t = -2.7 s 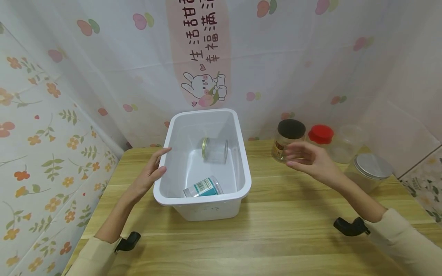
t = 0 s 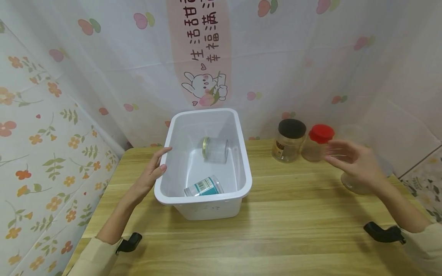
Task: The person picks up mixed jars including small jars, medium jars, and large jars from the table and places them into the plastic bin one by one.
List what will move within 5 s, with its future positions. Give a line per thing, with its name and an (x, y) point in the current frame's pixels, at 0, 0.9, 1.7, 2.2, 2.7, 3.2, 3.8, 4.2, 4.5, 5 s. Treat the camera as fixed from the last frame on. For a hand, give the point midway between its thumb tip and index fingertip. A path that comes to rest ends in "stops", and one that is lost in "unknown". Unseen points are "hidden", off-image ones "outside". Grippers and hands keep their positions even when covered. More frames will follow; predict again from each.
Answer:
right hand: (331, 153) (350, 150) (364, 151) (377, 150) (381, 155) (379, 163) (372, 163) (362, 162) (355, 161) (341, 160)

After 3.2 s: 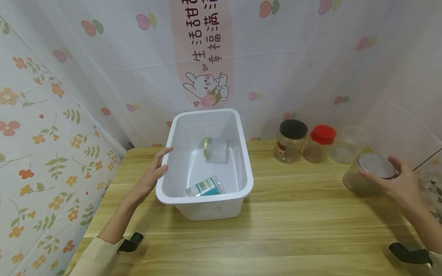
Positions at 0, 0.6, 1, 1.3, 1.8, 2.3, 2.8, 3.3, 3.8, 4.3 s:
right hand: (381, 164) (374, 165) (363, 163) (357, 162) (342, 161) (328, 159) (322, 158) (319, 158) (312, 156) (307, 156)

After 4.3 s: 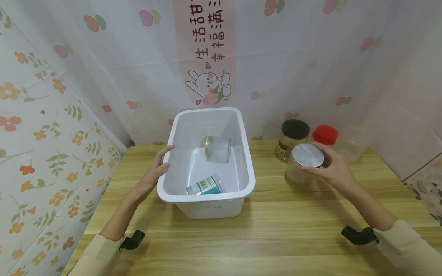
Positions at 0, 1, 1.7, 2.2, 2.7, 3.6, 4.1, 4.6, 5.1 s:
right hand: (309, 156) (298, 156) (291, 152) (285, 148) (282, 144) (273, 135) (267, 130) (261, 124) (256, 119)

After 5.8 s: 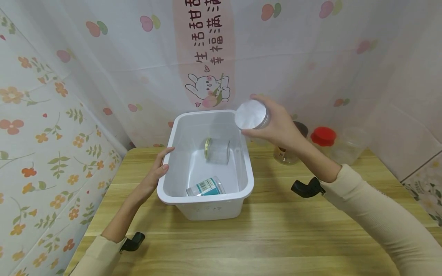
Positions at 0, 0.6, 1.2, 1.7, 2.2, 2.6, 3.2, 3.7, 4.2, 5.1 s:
clear jar with silver lid: (253, 120) (253, 120) (253, 120) (253, 120) (253, 120) (213, 142) (212, 169) stops
right hand: (249, 114) (237, 114) (229, 117) (219, 122) (210, 130) (207, 141) (214, 136) (237, 143) (262, 146) (292, 153)

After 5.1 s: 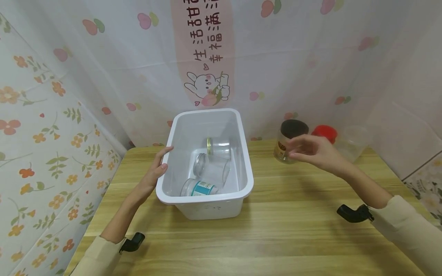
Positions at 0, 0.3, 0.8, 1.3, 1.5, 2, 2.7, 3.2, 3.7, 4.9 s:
right hand: (292, 152) (297, 154) (307, 156) (318, 158) (323, 158) (335, 160) (339, 160) (347, 158) (364, 152) (366, 135)

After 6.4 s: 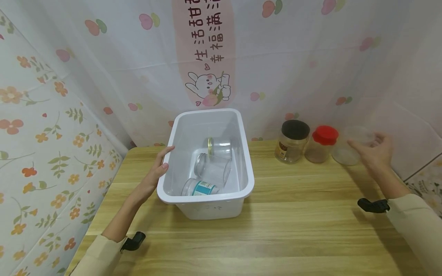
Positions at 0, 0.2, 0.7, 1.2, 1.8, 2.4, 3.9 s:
translucent plastic container: (352, 146) (354, 146) (355, 147) (356, 149) (357, 151) (355, 152) (333, 155)
right hand: (367, 136) (368, 135) (369, 136) (368, 138) (370, 140) (369, 142) (345, 149)

